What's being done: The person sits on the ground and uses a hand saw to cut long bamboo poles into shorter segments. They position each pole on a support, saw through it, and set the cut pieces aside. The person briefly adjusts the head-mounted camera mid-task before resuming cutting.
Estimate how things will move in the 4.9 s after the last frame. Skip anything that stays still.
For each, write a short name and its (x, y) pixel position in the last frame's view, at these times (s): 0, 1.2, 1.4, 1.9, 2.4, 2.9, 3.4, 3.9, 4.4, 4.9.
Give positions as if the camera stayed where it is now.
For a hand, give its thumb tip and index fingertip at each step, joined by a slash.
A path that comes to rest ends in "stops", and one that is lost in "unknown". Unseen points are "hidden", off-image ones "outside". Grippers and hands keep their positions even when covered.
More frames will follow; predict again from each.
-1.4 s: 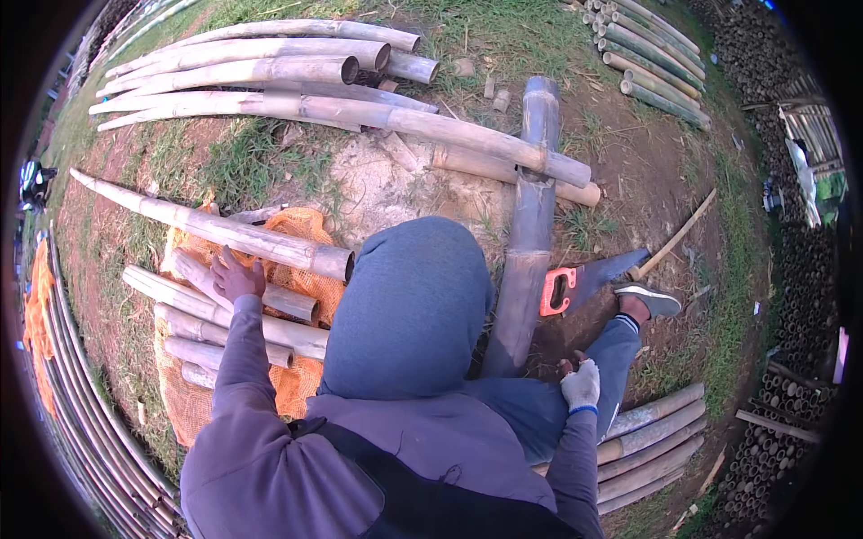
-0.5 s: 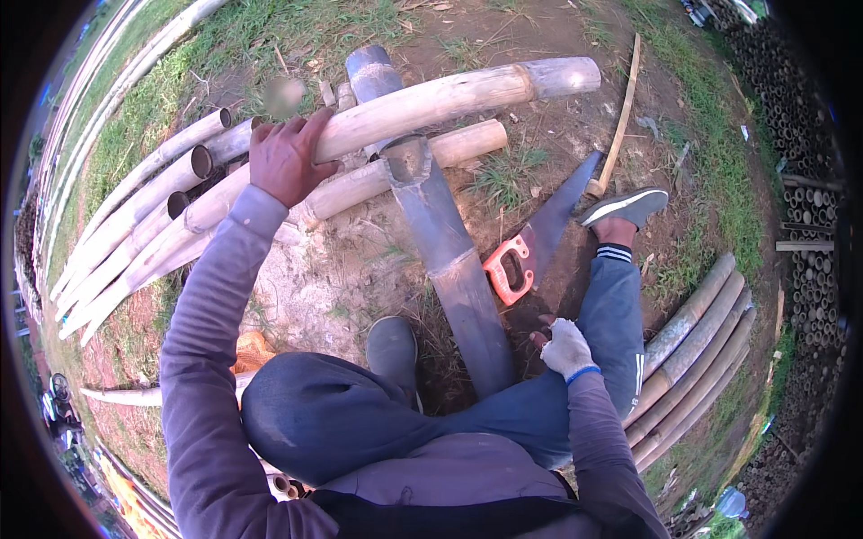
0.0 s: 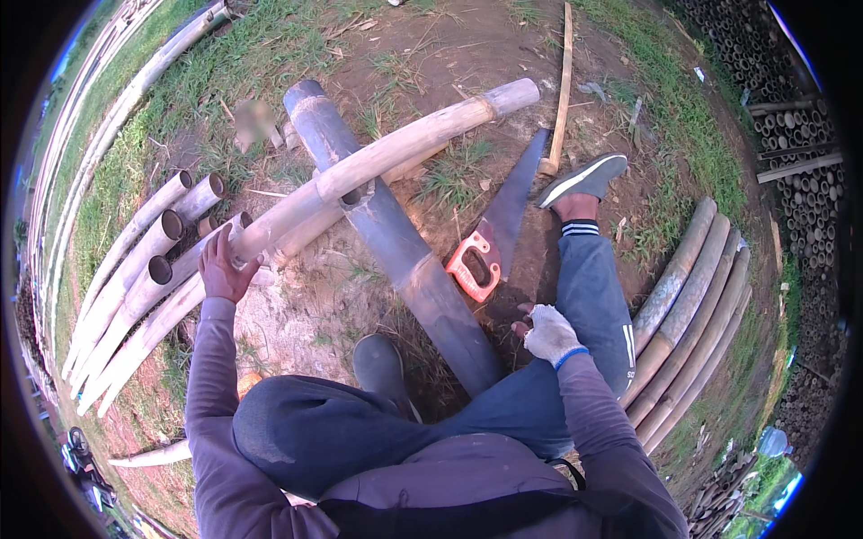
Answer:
long pale bamboo pole: (243, 245) (255, 214) (263, 230) (260, 227) (252, 231) (246, 239) (265, 230) stops
thin bamboo measuring stick: (564, 88) (564, 88) (564, 88) (564, 88) (564, 88) (564, 88) (560, 93) (592, 89) (758, 141) (638, 94)
left hand: (254, 258)/(227, 225) (259, 236)/(244, 198) (271, 242)/(257, 203) (292, 249)/(264, 201) (289, 263)/(266, 222) (274, 277)/(261, 247) (268, 329)/(251, 305) (265, 333)/(250, 314) (279, 310)/(265, 289) (235, 227)/(213, 195)
right hand: (516, 328)/(525, 309) (519, 325)/(530, 308) (511, 323)/(522, 306) (528, 332)/(537, 312) (656, 379)/(679, 352) (551, 319)/(562, 288) (542, 168)/(556, 173) (604, 172)/(603, 166) (657, 235)/(680, 218) (637, 214)/(651, 186)

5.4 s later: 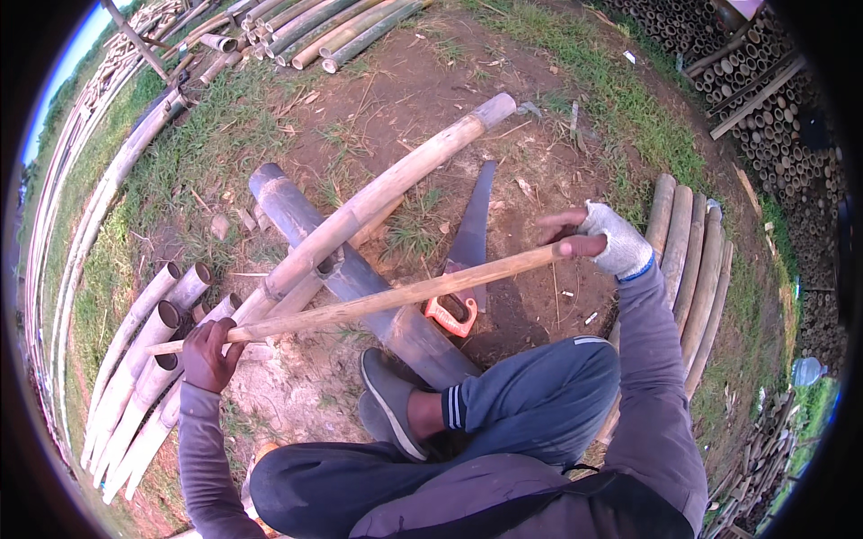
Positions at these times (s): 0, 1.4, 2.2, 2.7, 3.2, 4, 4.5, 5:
long pale bamboo pole: (252, 307) (224, 348) (161, 315) (121, 299) (142, 210) (92, 119) (168, 194) (179, 41)
thin bamboo measuring stick: (384, 299) (495, 303) (488, 332) stops
left hand: (240, 344)/(228, 323) (199, 359)/(207, 363) (120, 489)/(111, 443) unknown
right hand: (558, 235)/(545, 207) (508, 230)/(521, 215) (306, 227)/(279, 178) (279, 226)/(277, 148) (366, 162)/(378, 95) (264, 59)/outside (354, 142)/(361, 96) outside

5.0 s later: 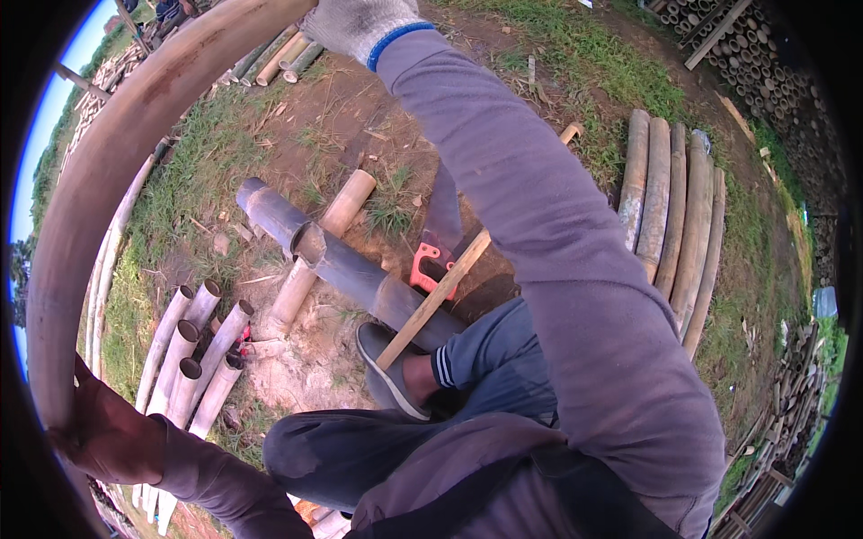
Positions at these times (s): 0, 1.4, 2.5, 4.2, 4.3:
long pale bamboo pole: (142, 108) (222, 243) (184, 255) stops
right hand: (315, 12)/outside (316, 155)/(296, 122) (297, 120)/(275, 90) (272, 155)/(257, 127) (271, 150)/(256, 121)

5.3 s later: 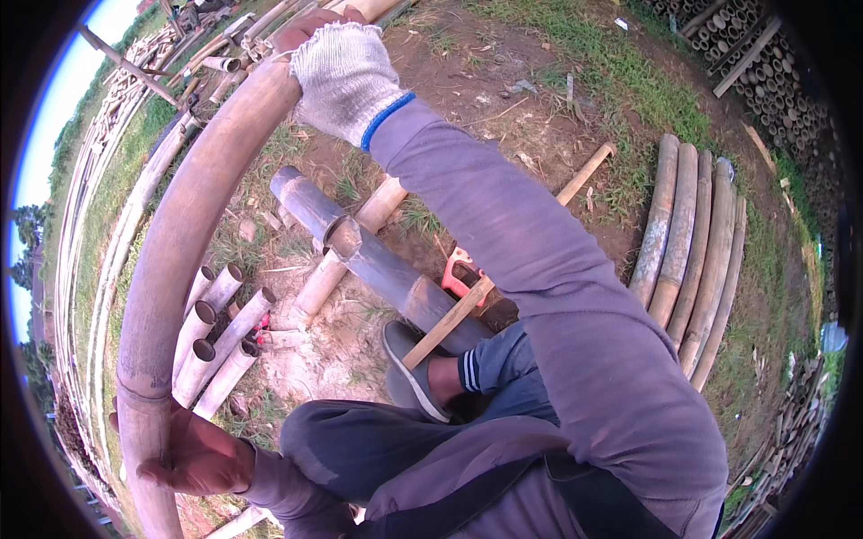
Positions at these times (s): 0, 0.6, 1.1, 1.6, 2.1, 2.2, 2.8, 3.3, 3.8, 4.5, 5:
long pale bamboo pole: (205, 182) (172, 161) (184, 211) (225, 257) (253, 258) (273, 278) (313, 300) (303, 283) (316, 268) (312, 256) (312, 256)
thin bamboo measuring stick: (485, 284) (485, 284) (485, 284) (485, 284) (485, 284) (485, 284) (485, 284) (485, 284) (511, 253) (440, 141) (410, 134)
left hand: (128, 479)/(108, 421) (134, 491)/(107, 443) (144, 481)/(133, 451) (152, 459)/(141, 431) (174, 460)/(173, 441) (186, 451)/(186, 433) (220, 421)/(232, 414) (271, 349)/(241, 335) (293, 325)/(275, 300) (341, 304)/(324, 281) (386, 228)/(365, 197)
right hand: (292, 91)/(281, 57) (290, 51)/(280, 21) (274, 113)/(254, 85) (278, 173)/(264, 157) (295, 205)/(273, 184) (317, 227)/(299, 210) (326, 287)/(318, 276) (417, 255)/(428, 218) (518, 239)/(514, 244) (463, 115)/(459, 120) (458, 101)/(459, 104)

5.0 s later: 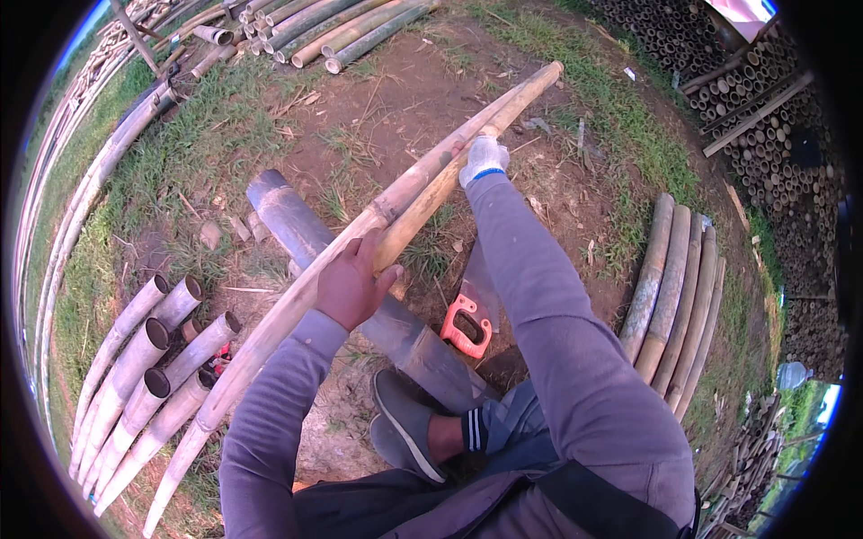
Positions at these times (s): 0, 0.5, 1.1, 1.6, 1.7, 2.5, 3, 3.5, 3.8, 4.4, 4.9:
long pale bamboo pole: (307, 287) (291, 304) (282, 313) (254, 351) (245, 361) (327, 272) (333, 267) (349, 277) (288, 313) (282, 315) (279, 329)
thin bamboo measuring stick: (456, 171) (428, 164) (453, 152) (457, 148) (453, 148) (419, 168) (414, 166) (446, 156) (490, 189) (528, 241) (528, 241)
hand saw with orange handle: (476, 283) (476, 283) (497, 270) (546, 360) (529, 372) (445, 341) (417, 324) (402, 312) (381, 306) (379, 315) (348, 348)
left hand: (395, 272)/(374, 230) (374, 244)/(362, 223) (363, 234)/(350, 217) (358, 232)/(354, 212) (358, 234)/(354, 213) (348, 233)/(346, 210) (349, 229)/(348, 210) (367, 233)/(361, 218) (448, 285)/(436, 267) (293, 333)/(269, 297) (262, 378)/(247, 360)
right hand: (483, 132)/(480, 136) (457, 187)/(464, 183) (468, 338)/(480, 322) (593, 412)/(602, 393) (571, 425)/(581, 405) (469, 400)/(477, 386) (449, 381)/(454, 370) (433, 368)/(435, 355) (436, 368)/(438, 357) (444, 358)/(452, 349) (428, 380)/(436, 371)

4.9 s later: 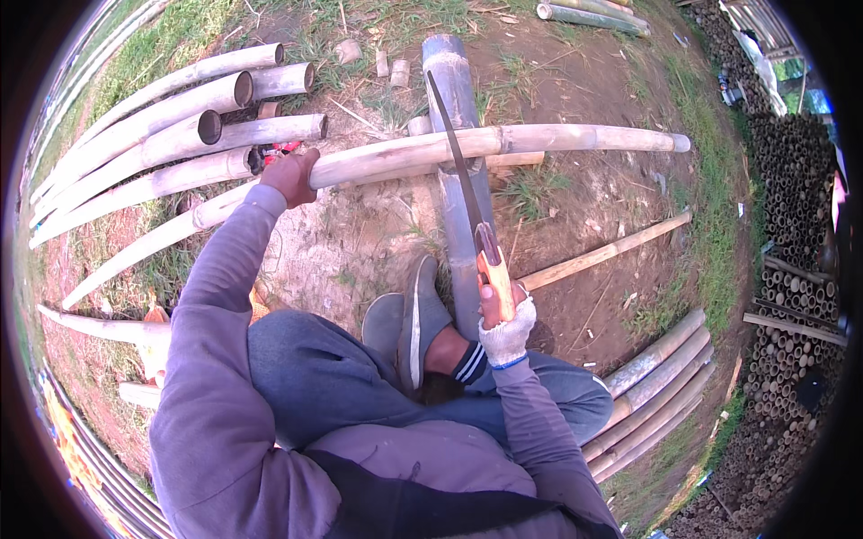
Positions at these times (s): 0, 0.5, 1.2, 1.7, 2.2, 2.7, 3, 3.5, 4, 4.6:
long pale bamboo pole: (367, 160) (350, 163) (344, 166) (343, 166) (354, 161) (354, 161) (354, 163) (351, 165) (358, 162) (370, 159)
hand saw with orange handle: (472, 206) (461, 208) (473, 246) (467, 235) (463, 209) (453, 184) (459, 199) (465, 230) (470, 257) (454, 152)
right hand: (484, 288)/(489, 287) (477, 296)/(489, 291) (494, 327)/(497, 330) (491, 317)/(494, 318) (483, 289)/(491, 293) (478, 258)/(486, 266) (483, 270)/(488, 276) (483, 302)/(486, 306) (479, 332)/(485, 329) (461, 208)/(478, 208)

